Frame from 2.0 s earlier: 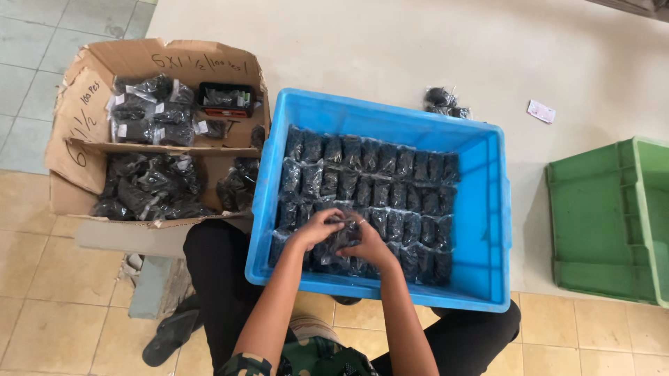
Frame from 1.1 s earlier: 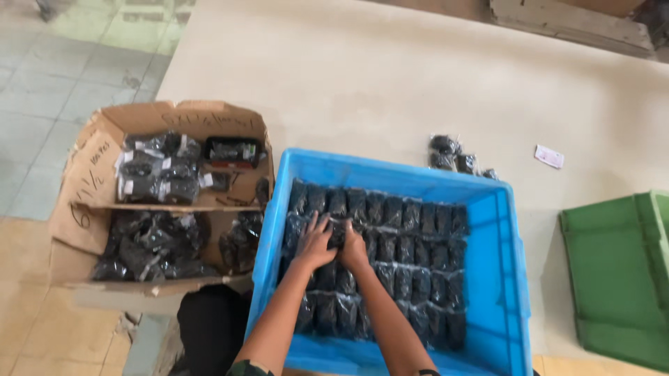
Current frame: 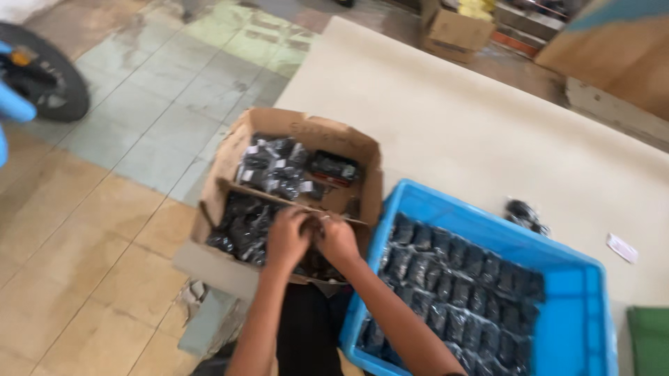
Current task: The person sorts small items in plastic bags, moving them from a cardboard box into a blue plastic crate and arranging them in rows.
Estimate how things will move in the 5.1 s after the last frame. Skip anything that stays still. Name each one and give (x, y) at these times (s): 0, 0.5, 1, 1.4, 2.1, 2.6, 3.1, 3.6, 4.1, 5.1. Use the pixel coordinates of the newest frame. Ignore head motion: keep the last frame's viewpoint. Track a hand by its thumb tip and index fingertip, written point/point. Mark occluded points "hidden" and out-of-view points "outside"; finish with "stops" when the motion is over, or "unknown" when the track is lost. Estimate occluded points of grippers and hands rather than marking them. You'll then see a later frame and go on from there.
clear bag of black screws: hidden (264, 220) (291, 226) (441, 284) (455, 318) (452, 325) (444, 315) (445, 313) (454, 312) (439, 286)
left hand: (310, 228)/(309, 215) (247, 236)/(250, 222) (255, 230)/(248, 213) (330, 252)/(333, 253) (453, 307)/(452, 308) (455, 310)/(452, 311) (438, 294)/(436, 296) (457, 297)/(447, 296) (458, 291)/(454, 294) (462, 297)/(436, 279)
right hand: (314, 231)/(313, 214) (266, 235)/(254, 210) (281, 238)/(288, 215) (430, 296)/(445, 272) (440, 322)/(457, 305) (456, 312)/(449, 313) (455, 298)/(451, 296) (459, 296)/(453, 296) (474, 301)/(463, 299) (459, 305)/(455, 297)

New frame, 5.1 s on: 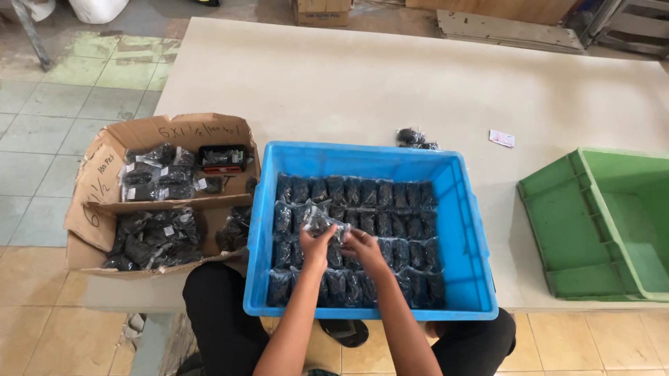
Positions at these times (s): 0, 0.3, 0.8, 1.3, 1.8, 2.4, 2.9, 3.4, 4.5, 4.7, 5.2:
clear bag of black screws: (323, 223) (324, 227) (322, 229) (335, 228) (323, 231) (327, 229) (324, 234) (369, 228) (339, 215) stops
left hand: (338, 224)/(318, 219) (338, 223)/(318, 218) (331, 221)/(314, 222) (332, 221)/(324, 220) (308, 218)/(308, 218) (304, 216)/(307, 216) (307, 215)/(312, 219) (320, 228)/(313, 214) (335, 225)/(329, 201) (334, 224)/(337, 195) (334, 227)/(334, 201)
right hand: (345, 232)/(345, 229) (340, 239)/(341, 240) (339, 246)/(343, 239) (338, 240)/(343, 229) (340, 235)/(336, 235) (334, 245)/(337, 238) (338, 245)/(339, 231) (365, 235)/(374, 224) (333, 222)/(351, 207) (337, 225)/(344, 210) (338, 226)/(343, 208)

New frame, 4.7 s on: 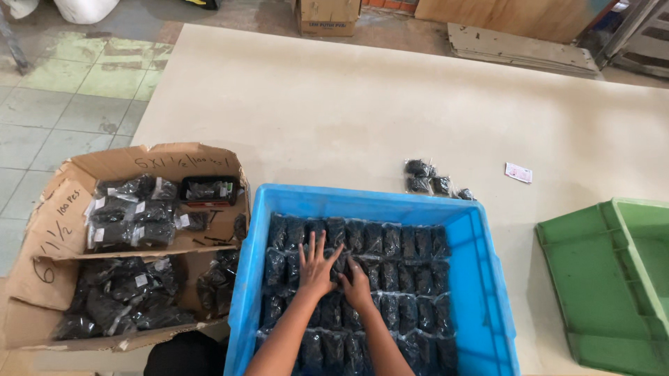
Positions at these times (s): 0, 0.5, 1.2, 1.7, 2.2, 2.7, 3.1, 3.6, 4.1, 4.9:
clear bag of black screws: hidden hidden hidden (150, 285) (154, 281) (167, 309) (355, 322) (338, 297) (341, 311) (339, 332)
left hand: (337, 281)/(341, 246) (336, 283)/(337, 251) (265, 287)/(267, 279) (137, 313)/(121, 274) (137, 313)/(125, 286) (131, 293)/(122, 271) (270, 306)/(271, 299) (344, 310)/(341, 298) (346, 326)/(336, 299) (346, 349)/(341, 312)
right hand: (339, 274)/(347, 255) (340, 273)/(347, 251) (286, 275)/(300, 244) (174, 299)/(181, 284) (162, 292)/(179, 277) (188, 312)/(192, 295) (370, 307)/(349, 299) (345, 310)/(341, 292) (351, 298)/(350, 292) (338, 315)/(342, 312)

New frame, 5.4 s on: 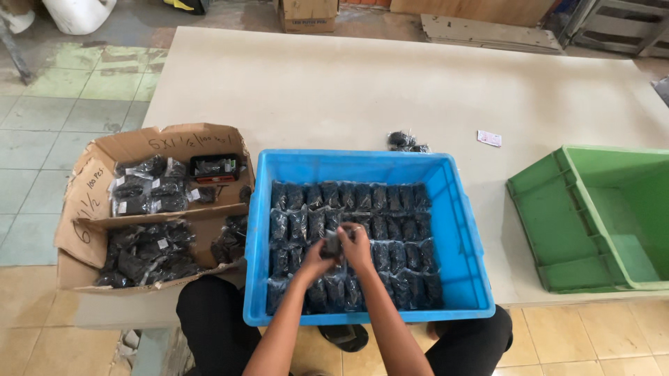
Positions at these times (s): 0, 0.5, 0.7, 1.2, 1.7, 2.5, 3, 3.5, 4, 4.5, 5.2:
clear bag of black screws: (332, 245) (323, 229) (326, 231) (326, 230) (330, 230) (329, 234) (332, 236) (338, 238) (333, 238) (340, 246) (337, 248)
left hand: (344, 265)/(336, 244) (335, 235)/(321, 227) (337, 234)/(317, 226) (339, 231)/(320, 224) (343, 239)/(325, 225) (312, 218)/(315, 217) (326, 221)/(328, 216) (323, 223)/(325, 220) (322, 219)/(322, 224) (335, 228)/(332, 230) (332, 222)/(335, 226)
right hand: (340, 227)/(342, 225) (343, 250)/(344, 239) (339, 255)/(344, 237) (340, 253)/(341, 253) (346, 251)/(354, 238) (343, 251)/(351, 227) (344, 245)/(346, 234) (356, 242)/(354, 242) (334, 257)/(339, 239) (333, 259)/(341, 236) (337, 257)/(340, 245)

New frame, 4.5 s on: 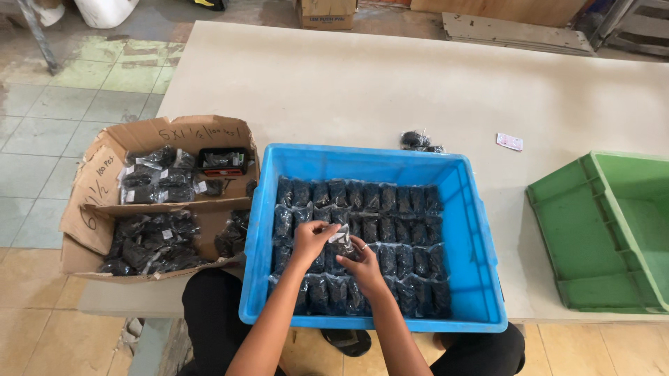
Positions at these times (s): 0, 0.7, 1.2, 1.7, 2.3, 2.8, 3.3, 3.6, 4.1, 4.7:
clear bag of black screws: (344, 245) (340, 248) (350, 240) (329, 270) (356, 219) stops
clear bag of black screws: hidden hidden hidden hidden hidden hidden hidden hidden (169, 257) (152, 229)
left hand: (339, 226)/(336, 228) (335, 219)/(339, 224) (342, 223)/(339, 230) (324, 248)/(326, 247) (354, 230)/(351, 202) (343, 233)/(346, 205) (299, 215)/(290, 188) (169, 219)/(155, 205) (135, 258)/(137, 251) (124, 242)/(114, 225)
right hand: (335, 259)/(346, 235) (340, 256)/(344, 244) (337, 257)/(356, 231) (322, 298)/(328, 246) (352, 240)/(357, 210) (346, 235)/(354, 206) (309, 221)/(310, 187) (200, 222)/(192, 189) (168, 263)/(177, 260) (164, 220)/(163, 229)

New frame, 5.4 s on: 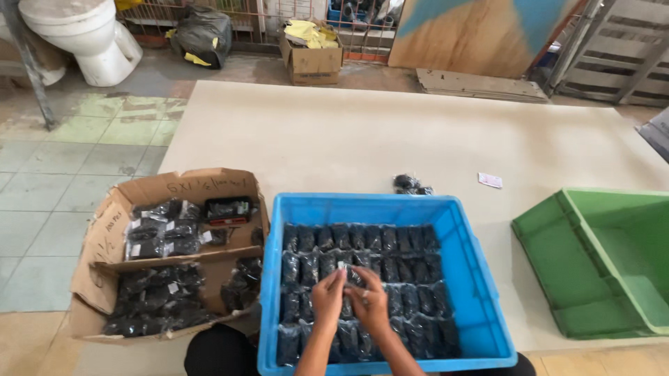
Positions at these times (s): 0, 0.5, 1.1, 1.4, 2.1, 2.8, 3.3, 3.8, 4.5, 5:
clear bag of black screws: (346, 284) (353, 292) (347, 273) (351, 277) (346, 275) (341, 257) (339, 272) (348, 277) (345, 286) (346, 288)
left hand: (343, 271)/(343, 270) (345, 273)/(348, 275) (353, 279)/(350, 277) (360, 284)/(354, 282) (355, 282)/(350, 278) (350, 264)/(329, 254) (354, 280)/(333, 264) (350, 274)/(342, 271) (352, 281)/(345, 275) (360, 300)/(347, 285)
right hand: (348, 290)/(345, 285) (365, 286)/(368, 265) (357, 286)/(356, 275) (361, 283)/(355, 280) (356, 292)/(355, 278) (348, 274)/(350, 264) (351, 293)/(351, 279) (362, 296)/(364, 284) (359, 295)/(356, 287) (361, 289)/(357, 280)

